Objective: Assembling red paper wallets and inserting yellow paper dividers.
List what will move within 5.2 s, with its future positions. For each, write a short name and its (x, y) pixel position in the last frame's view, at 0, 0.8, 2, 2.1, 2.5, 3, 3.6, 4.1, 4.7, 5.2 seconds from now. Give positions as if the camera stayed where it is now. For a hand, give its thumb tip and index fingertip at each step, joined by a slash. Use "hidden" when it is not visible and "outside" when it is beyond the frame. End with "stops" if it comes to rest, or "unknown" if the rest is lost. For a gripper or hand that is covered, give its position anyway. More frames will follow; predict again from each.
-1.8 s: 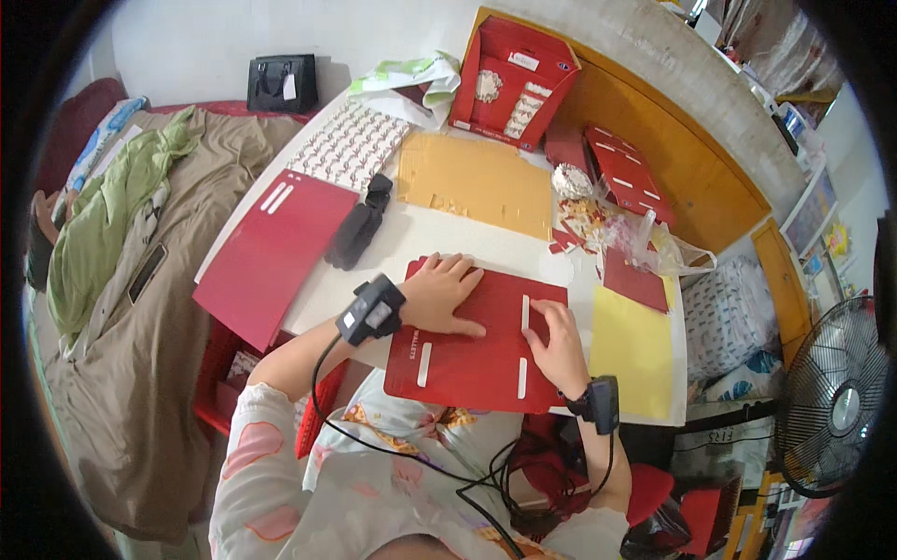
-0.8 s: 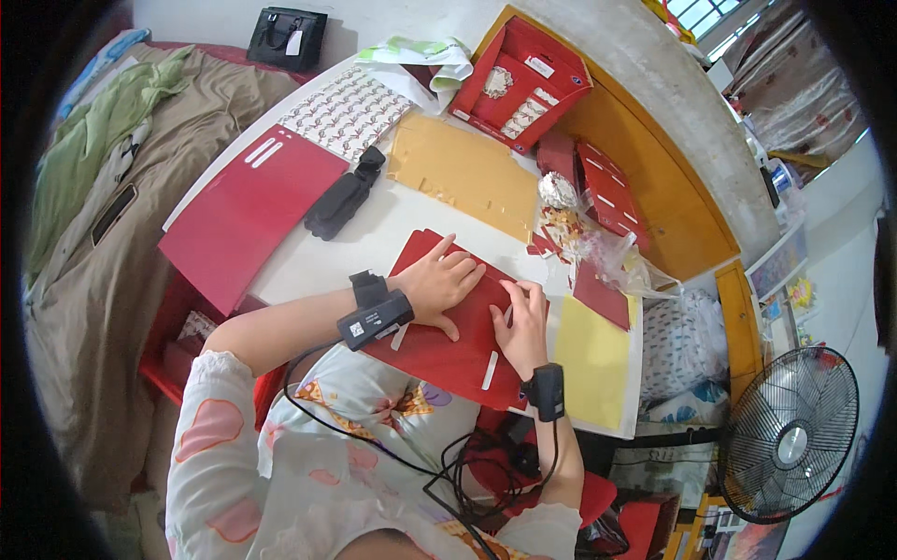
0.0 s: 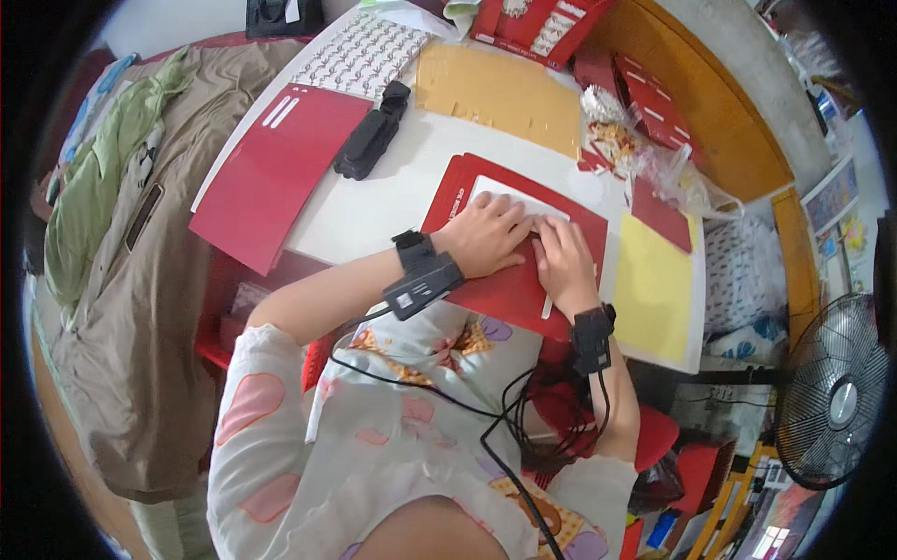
red cardboard money wallet package: (512, 249) (503, 250) (507, 249) (504, 247) (505, 251) (508, 253) (482, 289) (497, 247) stops
left hand: (511, 263)/(520, 219) (508, 268)/(517, 209) (492, 259)/(491, 205) (499, 260)/(504, 210) (492, 271)/(505, 228) (478, 283)/(501, 235) (478, 306)/(474, 258) (505, 285)/(524, 237) (490, 299)/(534, 205) (490, 296)/(535, 210)
right hand: (538, 243)/(537, 221) (536, 237)/(534, 223) (532, 253)/(546, 223) (531, 246)/(537, 223) (530, 260)/(533, 238) (523, 274)/(529, 249) (523, 286)/(537, 267) (499, 336)/(499, 315) (565, 217)/(575, 200) (548, 222)/(555, 201)

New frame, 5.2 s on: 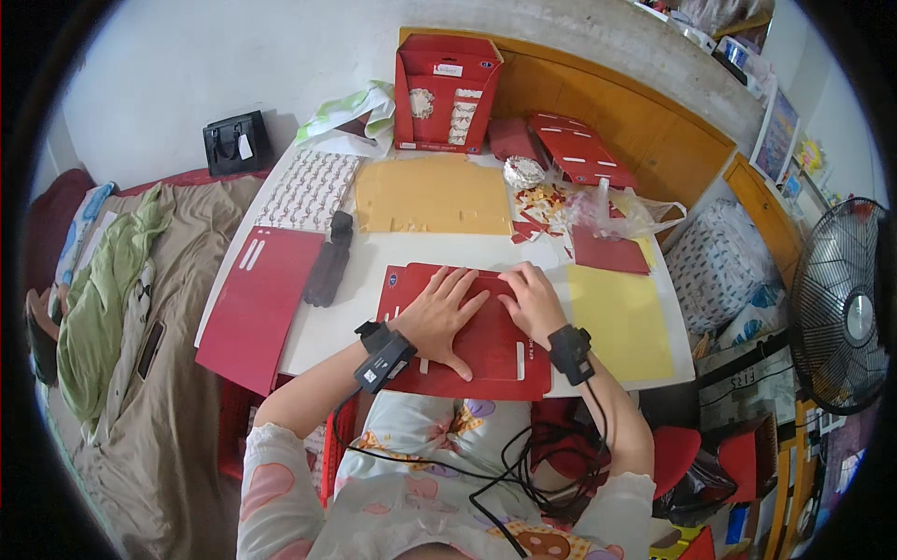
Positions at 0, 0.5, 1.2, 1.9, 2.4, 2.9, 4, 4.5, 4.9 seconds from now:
red cardboard money wallet package: (462, 330) (460, 330) (463, 331) (464, 330) (462, 331) (460, 331) (461, 330) (463, 313) (456, 307)
left hand: (467, 375)/(485, 290) (468, 377)/(474, 302) (467, 373)/(477, 298) (467, 373)/(459, 298) (468, 375)/(474, 312) (471, 360)/(473, 298) (461, 418)/(486, 397) (472, 385)/(491, 353) (468, 371)/(492, 339)
right hand: (504, 295)/(504, 275) (507, 319)/(500, 303) (503, 308)/(500, 302) (507, 322)/(511, 302) (510, 338)/(501, 315) (509, 331)/(500, 312) (548, 353)/(558, 320) (549, 331)/(551, 309) (510, 369)/(510, 343)

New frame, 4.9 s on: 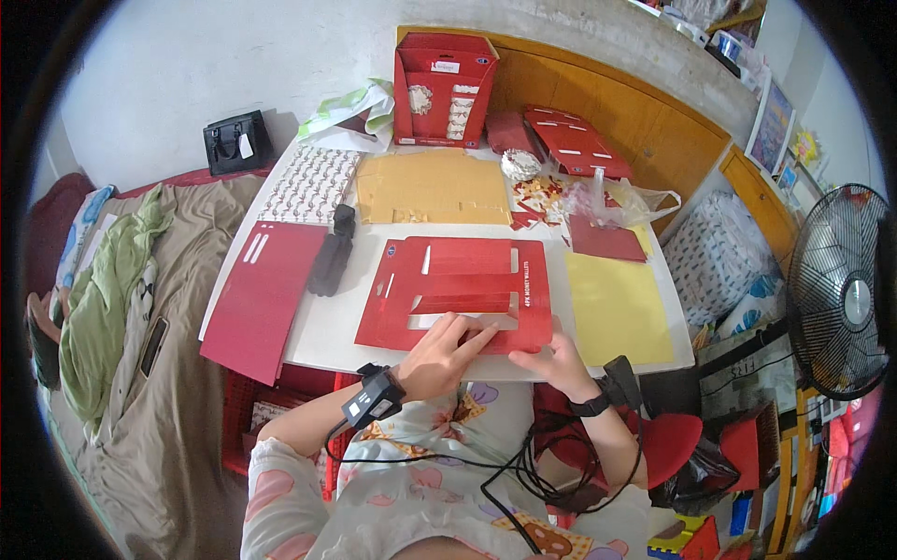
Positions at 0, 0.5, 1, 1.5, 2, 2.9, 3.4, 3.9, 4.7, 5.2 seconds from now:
red cardboard money wallet package: (457, 294) (463, 291) (457, 291) (449, 293) (439, 300) (451, 300) (459, 287) (465, 296) stops
left hand: (470, 356)/(493, 324) (465, 349)/(471, 311) (473, 352)/(474, 328) (489, 353)/(500, 324) (480, 356)/(492, 329) (454, 365)/(468, 330) (451, 353)/(467, 331) (450, 362)/(464, 336) (421, 355)/(431, 331) (407, 348)/(413, 330)
right hand: (511, 354)/(510, 328) (516, 350)/(514, 336) (513, 350)/(512, 335) (513, 349)/(519, 328) (517, 348)/(510, 332) (516, 357)/(506, 338) (528, 349)/(517, 335) (497, 360)/(488, 341) (539, 357)/(529, 343) (544, 361)/(543, 348)

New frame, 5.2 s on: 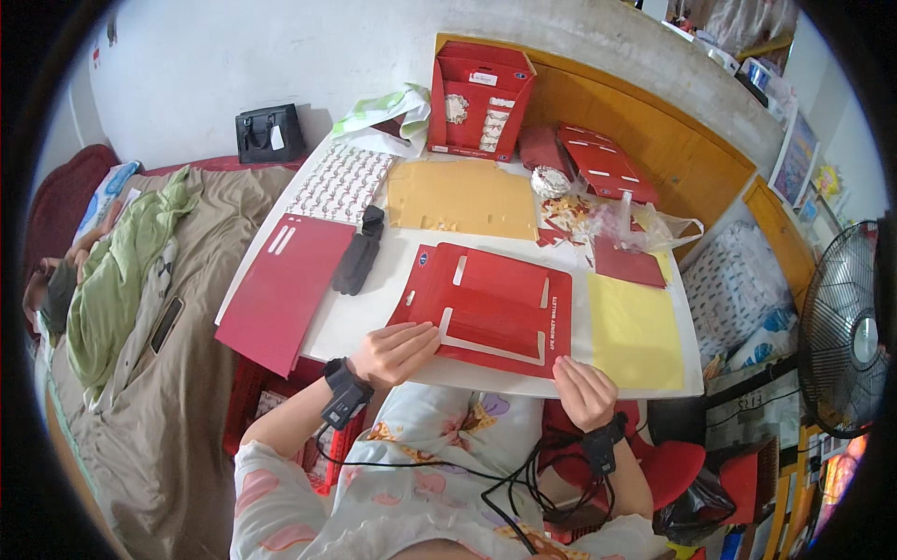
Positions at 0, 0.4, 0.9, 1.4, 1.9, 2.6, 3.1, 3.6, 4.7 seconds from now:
red cardboard money wallet package: (485, 307) (495, 323) (506, 334) (484, 317) (478, 320) (479, 298) (479, 295) (487, 290) (501, 320)
left hand: (425, 352)/(433, 336) (409, 330)/(410, 320) (452, 360)/(441, 329) (463, 336)/(466, 319) (479, 388)/(492, 366) (496, 337)/(517, 312) (494, 323)/(492, 317) (489, 323)/(488, 311) (441, 348)/(454, 318)
right hand: (559, 377)/(559, 364) (516, 421)/(519, 407) (573, 356)/(583, 338) (522, 404)/(519, 385) (540, 395)/(548, 373) (546, 348)/(552, 347) (548, 345)/(554, 343) (543, 349)/(550, 343) (568, 372)/(560, 357)

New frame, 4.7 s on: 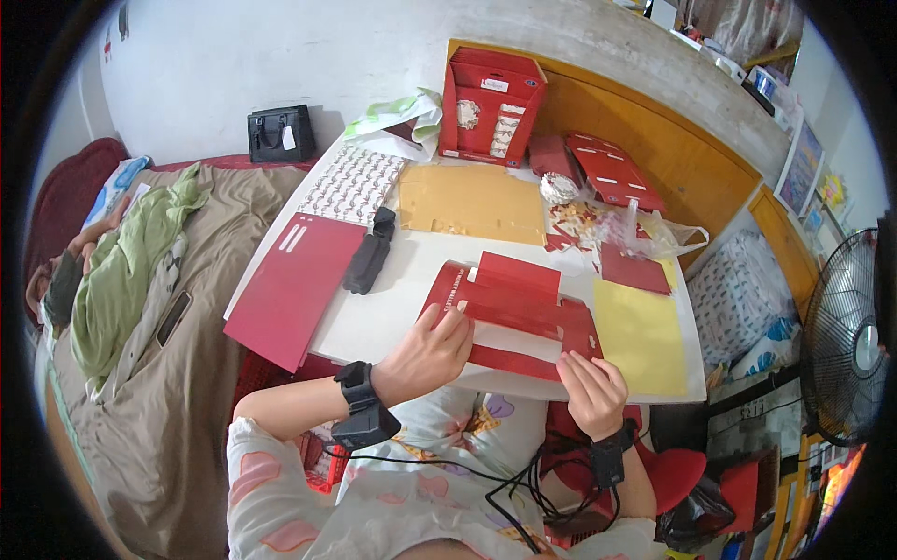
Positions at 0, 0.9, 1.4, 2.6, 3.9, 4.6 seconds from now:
red cardboard money wallet package: (510, 322) (519, 295) (526, 348) (498, 368) (484, 411) (488, 413)
left hand: (450, 348)/(464, 319) (490, 312)/(476, 268) (446, 295)/(433, 241) (440, 313)/(454, 299) (471, 347)/(466, 356) (463, 364)/(468, 365)
right hand: (574, 375)/(566, 360) (551, 354)/(558, 329) (621, 350)/(639, 317) (592, 364)/(594, 357) (516, 368)/(521, 369) (547, 390)/(542, 391)

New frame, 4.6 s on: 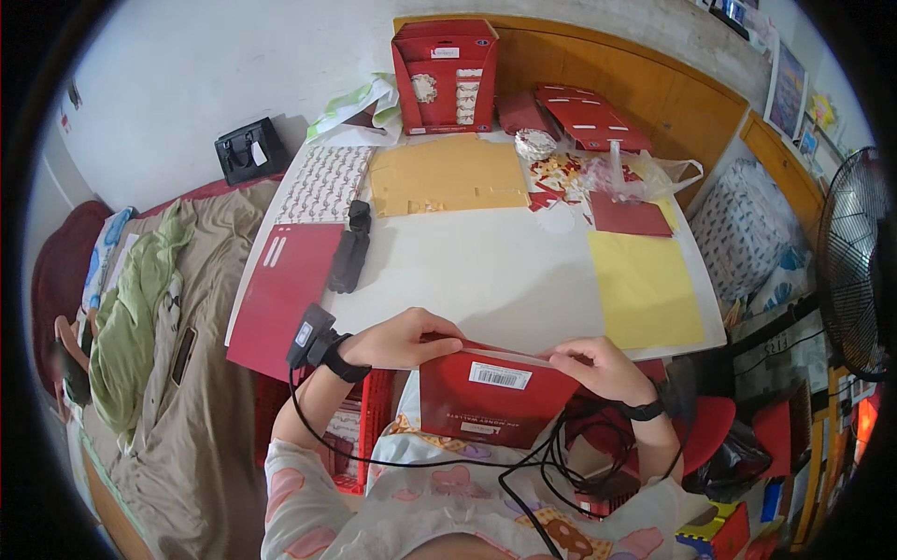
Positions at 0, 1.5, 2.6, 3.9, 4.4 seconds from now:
left hand: (458, 347)/(465, 347) (433, 366)/(434, 366) (423, 336)/(436, 344) (458, 342)/(457, 345) (455, 349)/(451, 351)

